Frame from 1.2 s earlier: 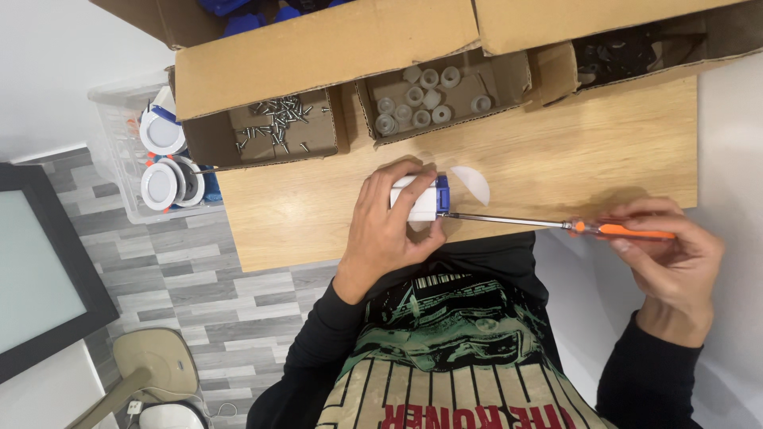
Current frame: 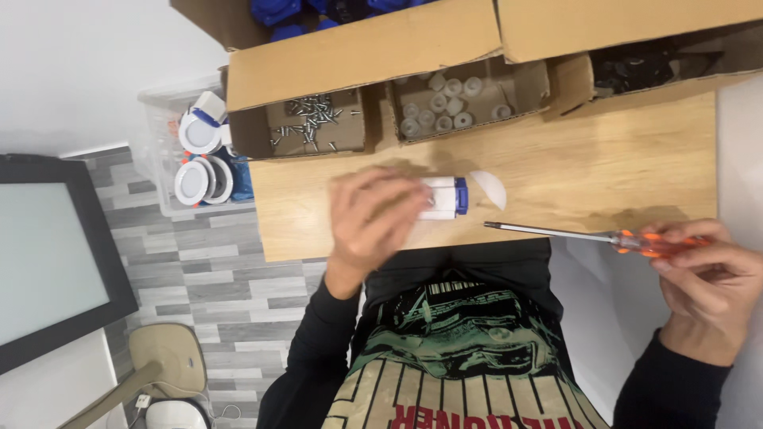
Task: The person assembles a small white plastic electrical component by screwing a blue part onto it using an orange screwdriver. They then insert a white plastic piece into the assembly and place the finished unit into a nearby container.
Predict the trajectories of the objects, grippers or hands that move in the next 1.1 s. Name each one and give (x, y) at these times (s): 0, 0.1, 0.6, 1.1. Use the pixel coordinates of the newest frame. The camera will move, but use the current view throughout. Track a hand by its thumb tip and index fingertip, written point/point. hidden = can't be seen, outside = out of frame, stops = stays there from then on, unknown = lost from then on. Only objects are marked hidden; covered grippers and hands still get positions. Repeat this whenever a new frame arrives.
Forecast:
orange-handled screwdriver: (602, 238) (605, 237) (618, 210) (596, 226)
left hand: (430, 203)/(421, 195) (387, 175)/(378, 174) (459, 224)/(436, 174) (453, 215)/(449, 196)
right hand: (656, 267)/(675, 266) (659, 267)/(678, 265) (702, 232)/(697, 219) (678, 239)/(672, 226)

